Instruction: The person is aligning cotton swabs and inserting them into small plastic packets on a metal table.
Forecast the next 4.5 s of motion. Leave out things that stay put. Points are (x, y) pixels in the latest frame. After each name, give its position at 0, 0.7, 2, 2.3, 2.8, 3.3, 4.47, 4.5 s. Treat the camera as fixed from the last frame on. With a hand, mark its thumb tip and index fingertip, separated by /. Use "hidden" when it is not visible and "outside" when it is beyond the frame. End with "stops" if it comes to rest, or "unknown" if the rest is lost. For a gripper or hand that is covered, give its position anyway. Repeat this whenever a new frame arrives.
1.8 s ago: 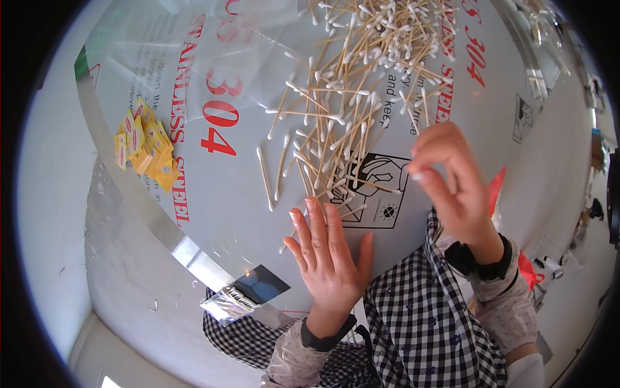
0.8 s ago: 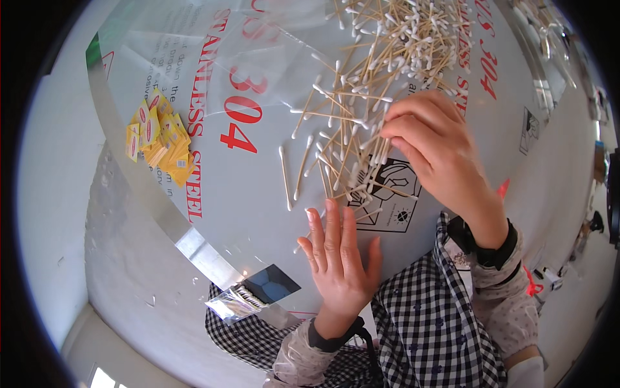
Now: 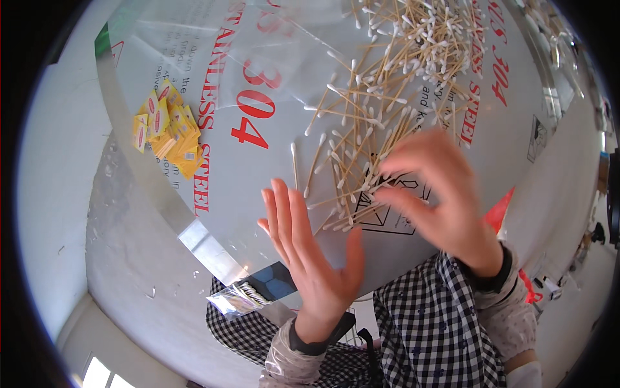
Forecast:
bunch of wooden cotton swabs: (351, 184) (348, 180) (342, 213) (356, 205) (358, 200) stops
single wooden cotton swab: hidden hidden (363, 246) (363, 246) (363, 246) (375, 226) (421, 246) (423, 248)
left hand: (350, 229)/(294, 188) (356, 217)/(340, 184) (312, 245)/(314, 234) (295, 248)/(297, 239) (337, 208)/(337, 197) (368, 238)/(369, 235) (415, 263)/(412, 250) (418, 263)/(414, 250)
right hand: (387, 186)/(391, 167) (436, 188)/(427, 185) (376, 210)/(362, 196) (393, 197)/(385, 184) (389, 207)/(379, 196) (441, 188)/(440, 177) (428, 237)/(425, 224) (429, 237)/(426, 225)

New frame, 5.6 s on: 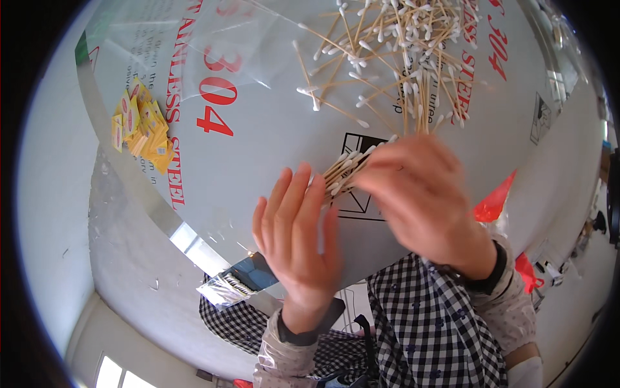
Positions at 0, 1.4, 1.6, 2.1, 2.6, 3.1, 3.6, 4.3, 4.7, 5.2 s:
bunch of wooden cotton swabs: (339, 175) (321, 189) (321, 193) (315, 192) (319, 189) (344, 182) (348, 190) (344, 185) (339, 191) (339, 191)
single wooden cotton swab: hidden hidden hidden hidden hidden hidden (310, 176) (310, 176) (310, 176) (296, 182)
left hand: (332, 207)/(312, 176) (362, 232)/(278, 192) (256, 250)/(204, 216) (257, 249)/(226, 183) (280, 279)/(243, 199) (401, 217)/(337, 173) (407, 229)/(336, 189) (390, 222)/(334, 184) (315, 236)/(284, 222) (269, 201)/(255, 184)
right hand: (383, 189)/(366, 177) (436, 163)/(432, 160) (448, 167)/(444, 162) (394, 231)/(387, 221) (438, 180)/(418, 165) (447, 152)/(439, 141) (452, 130)/(451, 124) (402, 131)/(382, 124) (342, 148)/(326, 144) (336, 161)/(315, 154)

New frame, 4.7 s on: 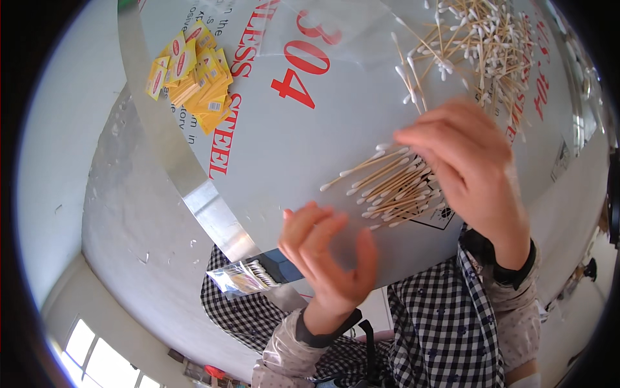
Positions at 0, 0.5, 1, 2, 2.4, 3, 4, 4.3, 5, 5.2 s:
bunch of wooden cotton swabs: (395, 186) (395, 186) (395, 186) (395, 186) (398, 186) (394, 189) (386, 178) (378, 184) (386, 185) (367, 159)
single wooden cotton swab: (349, 172) (342, 172) (311, 180) (363, 128) hidden hidden hidden hidden hidden hidden
left hand: (362, 230)/(340, 209) (324, 185)/(316, 163) (288, 204)/(283, 191) (349, 153)/(356, 135) (358, 192)/(358, 153) (430, 220)/(357, 158) (434, 200)/(359, 131) (423, 220)/(344, 160) (451, 227)/(386, 170) (442, 187)/(358, 120)
right hand: (420, 145)/(412, 136) (406, 156)/(395, 144) (458, 145)/(459, 131) (463, 144)/(466, 137) (457, 148)/(459, 137) (476, 167)/(475, 143) (462, 170)/(465, 162) (488, 152)/(489, 148) (478, 162)/(471, 157) (486, 168)/(480, 164)

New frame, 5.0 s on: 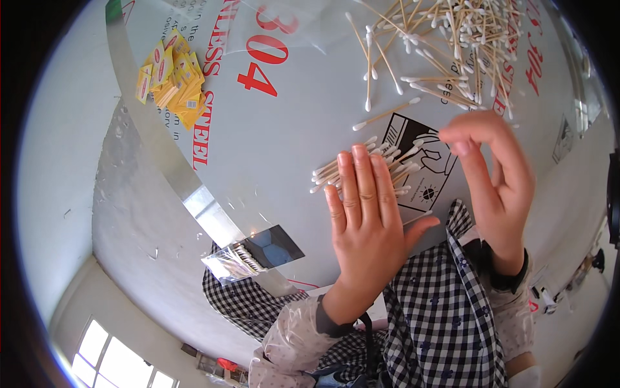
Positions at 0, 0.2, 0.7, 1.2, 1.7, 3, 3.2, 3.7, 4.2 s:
bunch of wooden cotton swabs: (368, 171) (347, 145) (361, 149) (357, 152) (359, 150) (361, 145) (361, 145) (361, 145) (354, 156)
left hand: (438, 213)/(366, 155) (428, 171)/(331, 107) (436, 183)/(344, 115) (307, 238)/(261, 147) (376, 208)/(368, 194) (365, 206)/(369, 196) (363, 202)/(365, 192) (343, 206)/(311, 184) (269, 200)/(246, 132)
right hand: (459, 143)/(449, 137) (471, 150)/(463, 145) (446, 150)/(440, 132) (447, 156)/(425, 94) (422, 167)/(410, 153) (430, 202)/(430, 196) (429, 197)/(429, 191) (425, 188)/(426, 182) (410, 136)/(407, 112)

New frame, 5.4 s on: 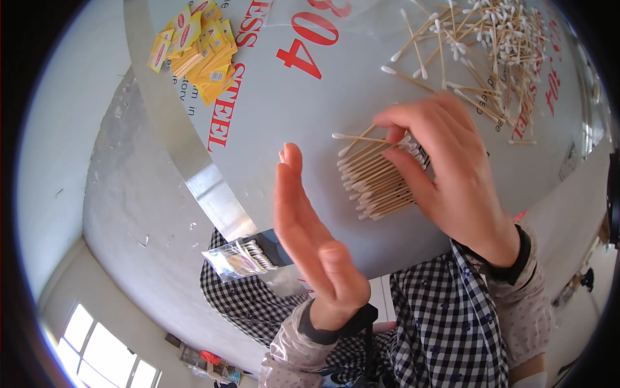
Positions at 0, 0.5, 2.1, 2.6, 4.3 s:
bunch of wooden cotton swabs: (382, 173) (382, 176) (377, 158) (379, 163) (367, 155)
left hand: (320, 247)/(272, 164) (420, 221)/(334, 163) (279, 269)/(257, 146) (437, 203)/(354, 125) (416, 236)/(346, 163)
right hand: (401, 145)/(385, 122) (382, 124)/(373, 120) (507, 157)/(425, 71) (431, 147)/(423, 115) (531, 207)/(541, 191)

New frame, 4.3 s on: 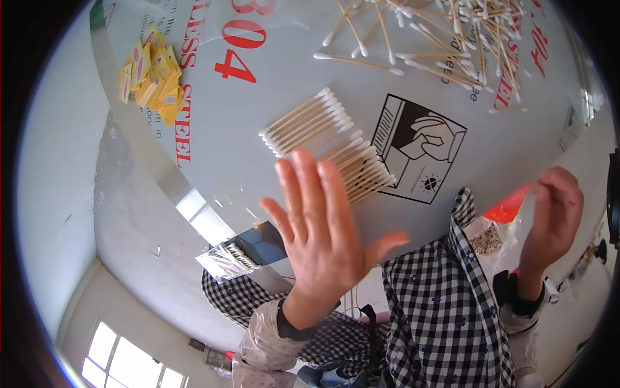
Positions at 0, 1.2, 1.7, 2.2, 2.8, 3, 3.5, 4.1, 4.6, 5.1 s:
bunch of wooden cotton swabs: (327, 147) (327, 147) (327, 147) (332, 142) (336, 140) (337, 139) (342, 139) (342, 141) (341, 139) (342, 133)
single wooden cotton swab: hidden hidden hidden hidden hidden hidden hidden (374, 162) (553, 207) hidden
left hand: (401, 229)/(310, 159) (374, 241)/(329, 209) (398, 239)/(370, 189) (403, 215)/(332, 161) (407, 214)/(331, 158) (409, 214)/(334, 157) (408, 213)/(336, 157) (407, 214)/(330, 157) (404, 235)/(368, 179) (412, 220)/(342, 156)
right hand: (537, 187)/(548, 169) (489, 170)/(486, 169) (531, 192)/(531, 183) (406, 150)/(398, 143) (404, 149)/(394, 132) (404, 147)/(392, 131) (412, 146)/(401, 133) (416, 148)/(403, 138) (560, 212)/(564, 203) (460, 161)/(448, 159)

